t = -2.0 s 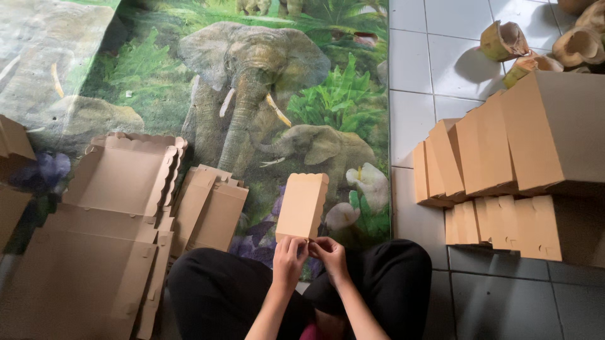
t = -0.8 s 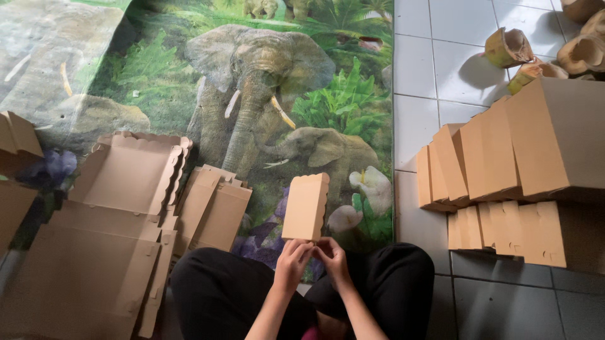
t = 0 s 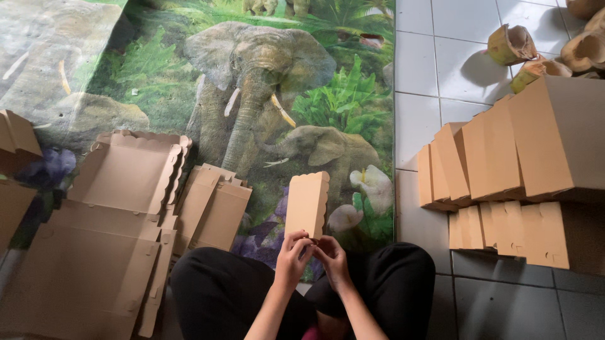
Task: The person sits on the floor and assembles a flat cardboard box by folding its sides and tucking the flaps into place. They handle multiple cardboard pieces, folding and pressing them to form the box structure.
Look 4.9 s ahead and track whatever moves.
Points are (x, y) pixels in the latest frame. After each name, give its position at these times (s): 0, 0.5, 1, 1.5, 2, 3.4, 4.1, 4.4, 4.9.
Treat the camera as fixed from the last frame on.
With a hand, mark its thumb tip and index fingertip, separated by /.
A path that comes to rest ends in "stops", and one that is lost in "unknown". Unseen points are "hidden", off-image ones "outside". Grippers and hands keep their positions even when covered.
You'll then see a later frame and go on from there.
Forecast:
small folded cardboard box: (307, 207) (309, 209) (310, 207) (311, 208) (311, 207) (316, 209) (314, 214) (315, 217) (313, 207)
left hand: (313, 247)/(312, 244) (311, 246)/(310, 246) (318, 250)/(317, 245) (314, 248)/(315, 244) (310, 247)/(312, 242) (313, 251)/(307, 245) (302, 243)/(303, 239) (288, 232)/(288, 231) (284, 194)/(285, 193)
right hand: (314, 249)/(316, 240) (315, 246)/(314, 245) (321, 241)/(321, 242) (318, 243)/(320, 242) (317, 245)/(317, 241) (322, 244)/(328, 234) (332, 246)/(338, 228) (351, 227)/(366, 203) (343, 237)/(339, 217)

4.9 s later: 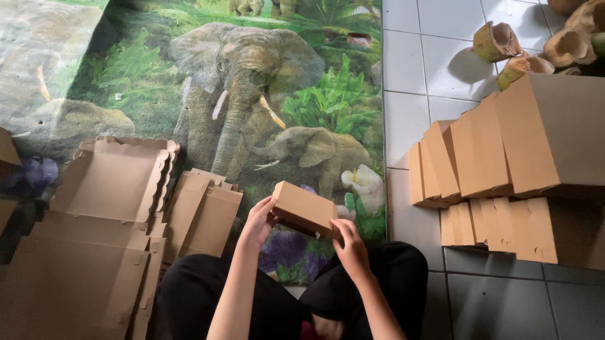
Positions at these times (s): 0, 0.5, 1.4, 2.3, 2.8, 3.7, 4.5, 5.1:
small folded cardboard box: (304, 211) (298, 201) (285, 223) (288, 223) (288, 223) (288, 222) (286, 219) (315, 225)
left hand: (274, 198)/(276, 197) (279, 211)/(276, 204) (292, 255)/(292, 258) (301, 258)/(299, 260) (303, 257)/(300, 261) (301, 254)/(299, 254) (287, 249)/(290, 248) (295, 252)/(299, 255)
right hand: (335, 240)/(331, 220) (324, 226)/(320, 212) (306, 261)/(307, 260) (310, 256)/(311, 258) (310, 255)/(311, 252) (308, 252)/(306, 253) (306, 256)/(297, 247) (301, 260)/(305, 239)

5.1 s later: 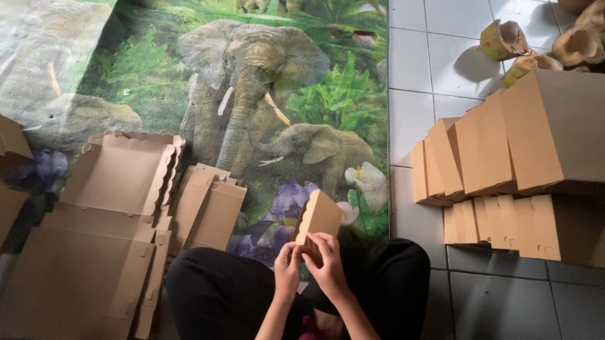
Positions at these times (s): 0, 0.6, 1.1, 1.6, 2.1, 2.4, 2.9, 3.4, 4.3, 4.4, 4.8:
small folded cardboard box: (319, 220) (310, 239) (305, 236) (309, 233) (317, 236) (319, 238) (320, 240) (319, 240) (307, 228) (310, 228) (313, 226)
left hand: (298, 247)/(302, 250) (284, 247)/(282, 242) (283, 227)/(275, 222) (280, 224)/(277, 220) (291, 224)/(292, 221) (289, 225)/(292, 225) (289, 225)/(291, 226) (289, 224)/(290, 227) (272, 233)/(276, 235) (279, 240)/(282, 240) (296, 245)/(292, 239)
right hand: (305, 254)/(308, 234) (324, 229)/(326, 217) (323, 206)/(319, 202) (327, 205)/(326, 200) (335, 208)/(333, 206) (335, 208)/(333, 209) (335, 210)/(334, 210) (334, 209)/(334, 210) (302, 267)/(304, 244) (306, 256)/(314, 233) (311, 248)/(319, 224)

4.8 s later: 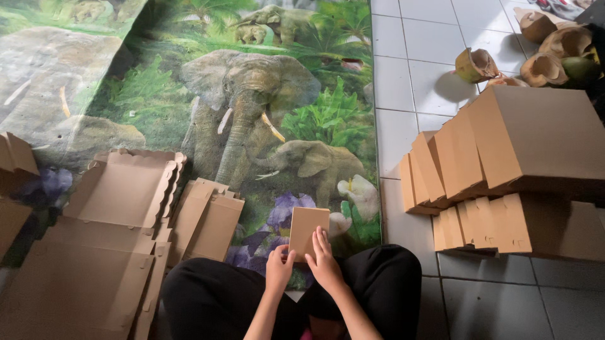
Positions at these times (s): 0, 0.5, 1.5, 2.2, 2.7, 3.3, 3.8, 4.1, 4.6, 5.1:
small folded cardboard box: (309, 234) (310, 235) (309, 230) (307, 230) (308, 225) (284, 218) (331, 222) (504, 242) outside (588, 231)
left hand: (293, 252)/(289, 247) (294, 249)/(290, 233) (294, 245)/(290, 231) (291, 244)/(289, 229) (298, 242)/(289, 240) (269, 234)/(265, 236) (278, 234)/(284, 231) (279, 236)/(282, 234) stops
right hand: (307, 255)/(314, 232) (307, 262)/(306, 242) (302, 251)/(301, 233) (325, 238)/(326, 228) (331, 232)/(331, 226) (335, 233)/(329, 226) (362, 238)/(363, 234) (534, 285)/(538, 273) outside outside

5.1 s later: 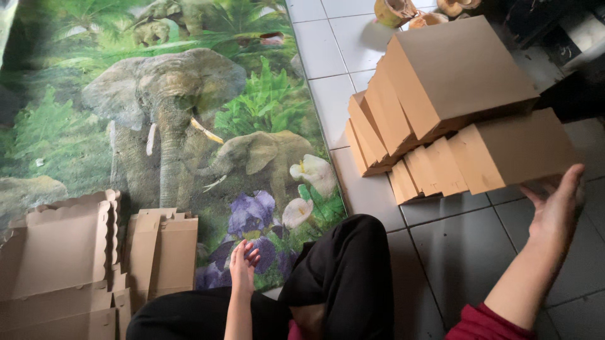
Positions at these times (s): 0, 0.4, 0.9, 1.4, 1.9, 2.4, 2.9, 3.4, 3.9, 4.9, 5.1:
small folded cardboard box: (516, 151) (492, 158) stops
flat cardboard box blank with scalloped lid: (52, 307) (52, 307) (52, 307) (52, 307) (43, 325) (34, 327) (40, 326) (34, 315) (111, 236) (248, 200) (251, 199)
left hand: (241, 245)/(245, 242) (241, 245)/(246, 241) (238, 245)/(241, 239) (96, 336)/(83, 335) outside outside outside (47, 335)/(53, 339) (180, 229)/(171, 227) (221, 257)/(203, 253) (236, 256)/(220, 258)
right hand: (582, 169)/(567, 159) (529, 229)/(545, 221) (354, 229)/(366, 212) (354, 216)/(358, 208) (351, 216)/(356, 209) (353, 216)/(357, 210) (352, 216)/(356, 210) (353, 217)/(356, 210) (353, 213)/(357, 208) (330, 212)/(325, 199) (311, 212)/(315, 197)

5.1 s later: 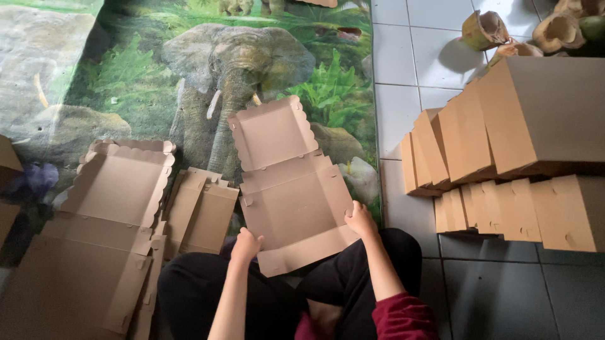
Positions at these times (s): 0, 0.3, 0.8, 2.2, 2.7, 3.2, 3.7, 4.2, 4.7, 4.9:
flat cardboard box blank with scalloped lid: (290, 187) (289, 185) (298, 177) (295, 176) (294, 175) (294, 174) (299, 176) stops
left hand: (263, 237)/(247, 234) (263, 237)/(255, 224) (290, 228)/(284, 208) (278, 238)/(268, 233) (293, 240)/(279, 219) (298, 242)/(281, 219) (296, 243)/(286, 218) (306, 245)/(290, 218) stops
right hand: (348, 216)/(354, 202) (343, 215)/(352, 207) (343, 211)/(343, 207) (318, 237)/(320, 214) (317, 236)/(320, 214) (319, 234)/(320, 214) (320, 241)/(319, 220) (322, 231)/(320, 207) (323, 201)/(323, 182) (323, 194)/(323, 174)

